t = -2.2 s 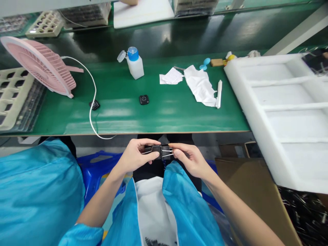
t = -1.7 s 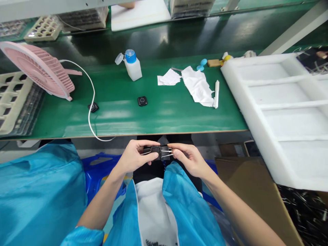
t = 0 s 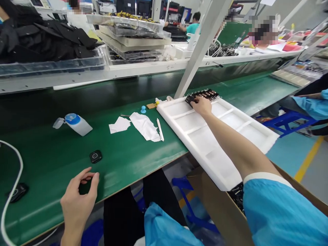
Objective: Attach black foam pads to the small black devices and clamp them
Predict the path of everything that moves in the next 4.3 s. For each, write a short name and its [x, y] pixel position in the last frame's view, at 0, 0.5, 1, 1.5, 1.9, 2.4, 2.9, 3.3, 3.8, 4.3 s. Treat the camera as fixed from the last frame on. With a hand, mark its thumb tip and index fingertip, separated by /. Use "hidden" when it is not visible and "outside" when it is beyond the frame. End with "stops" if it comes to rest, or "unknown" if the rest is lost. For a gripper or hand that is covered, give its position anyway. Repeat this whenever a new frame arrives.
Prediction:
black device with foam pad and binder clips: [192, 100] [184, 110] [184, 110] [184, 110] hidden hidden hidden hidden hidden hidden
small black square device: [96, 156] [96, 156] [95, 159] [72, 186] outside outside outside outside outside outside
black foam pad: hidden hidden hidden hidden [13, 39] outside outside [4, 38] [12, 41] [4, 39]
left hand: [96, 173]/[90, 168] [73, 177]/[74, 173] [99, 160]/[99, 156] [82, 184]/[81, 177] outside outside outside outside outside outside

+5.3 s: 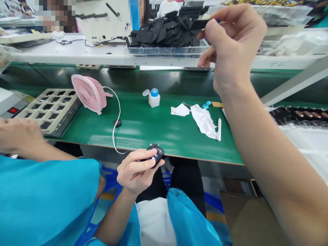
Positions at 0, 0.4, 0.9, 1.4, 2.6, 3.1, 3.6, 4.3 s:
small black square device: [155, 154] [154, 154] [153, 141] [163, 141] [167, 145] [167, 144] [166, 143] [169, 144]
black foam pad: [201, 25] [198, 38] [182, 112] [168, 143] stops
left hand: [161, 158]/[153, 163] [162, 150]/[159, 151] [162, 141]/[156, 138] [165, 139]/[162, 138] [164, 141]/[166, 139] [164, 141]/[166, 139] [168, 143]/[165, 139] [172, 145]/[169, 140]
right hand: [200, 23]/[212, 22] [205, 42]/[214, 34] [186, 109]/[191, 111] [169, 145]/[171, 147] [170, 146]/[171, 149] [170, 146]/[171, 149] [168, 145]/[172, 147] [173, 143]/[170, 140]

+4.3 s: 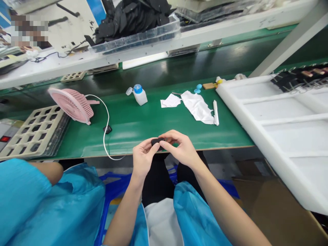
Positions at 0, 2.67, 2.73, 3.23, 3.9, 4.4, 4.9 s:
small black square device: [157, 143] [144, 136] [143, 136] [142, 137] [138, 136] [142, 131] [143, 132]
black foam pad: [157, 141] [143, 134] [142, 133] [141, 135] [137, 134] [142, 129] [142, 130]
black binder clip: hidden hidden hidden hidden [148, 136] [150, 127] [151, 129]
left hand: [161, 143]/[158, 138] [146, 135]/[145, 133] [146, 135]/[145, 133] [143, 137]/[144, 135] [138, 132]/[140, 131] [144, 127]/[144, 127] [113, 124]/[117, 126]
right hand: [160, 142]/[159, 138] outside outside [49, 141]/[56, 137] [152, 129]/[153, 137] [154, 124]/[150, 126] [154, 125]/[150, 126]

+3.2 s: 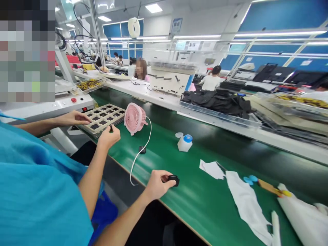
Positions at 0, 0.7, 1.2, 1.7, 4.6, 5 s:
small black square device: [173, 182] [173, 179] [179, 176] [179, 179] [174, 181] [175, 181]
black foam pad: [173, 178] [173, 176] [180, 174] [180, 176] [175, 178] [176, 178]
black binder clip: hidden [189, 190] [188, 179] [186, 180] [170, 178] [170, 178]
left hand: [175, 182]/[175, 180] [178, 176]/[174, 174] [186, 176]/[180, 173] [160, 151]/[160, 154] [184, 182]/[180, 176] [184, 183]/[180, 177]
right hand: [110, 127]/[113, 127] [200, 188]/[191, 194] [196, 181]/[186, 177] [193, 181]/[185, 177] unknown

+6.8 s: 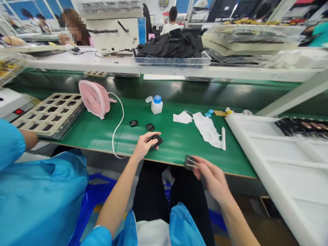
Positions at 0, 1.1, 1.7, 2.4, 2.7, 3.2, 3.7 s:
small black square device: [156, 141] [165, 146] [166, 147] [164, 147] [163, 147] [165, 148] [252, 129]
black binder clip: [152, 140] [160, 145] [161, 146] [159, 147] [159, 147] [160, 147] [247, 124]
black binder clip: hidden [169, 145] [170, 146] [169, 147] [169, 147] [168, 148] [257, 135]
left hand: [159, 140]/[160, 134] [166, 147]/[165, 141] [166, 147]/[165, 141] [164, 150]/[165, 144] [163, 149]/[165, 143] [163, 151]/[163, 138] [156, 132]/[155, 128]

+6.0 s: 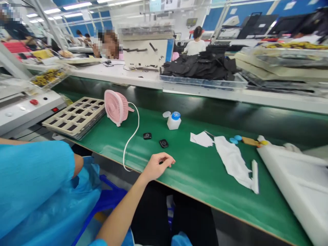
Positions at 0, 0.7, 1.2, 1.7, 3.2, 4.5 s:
small black square device: [163, 143] [163, 142] [162, 144] [162, 140] [176, 137] [178, 137]
left hand: [175, 159]/[174, 164] [166, 140]/[163, 139] [165, 143]/[164, 141] [167, 141]/[165, 137] [179, 133]/[176, 132] [180, 134]/[179, 133]

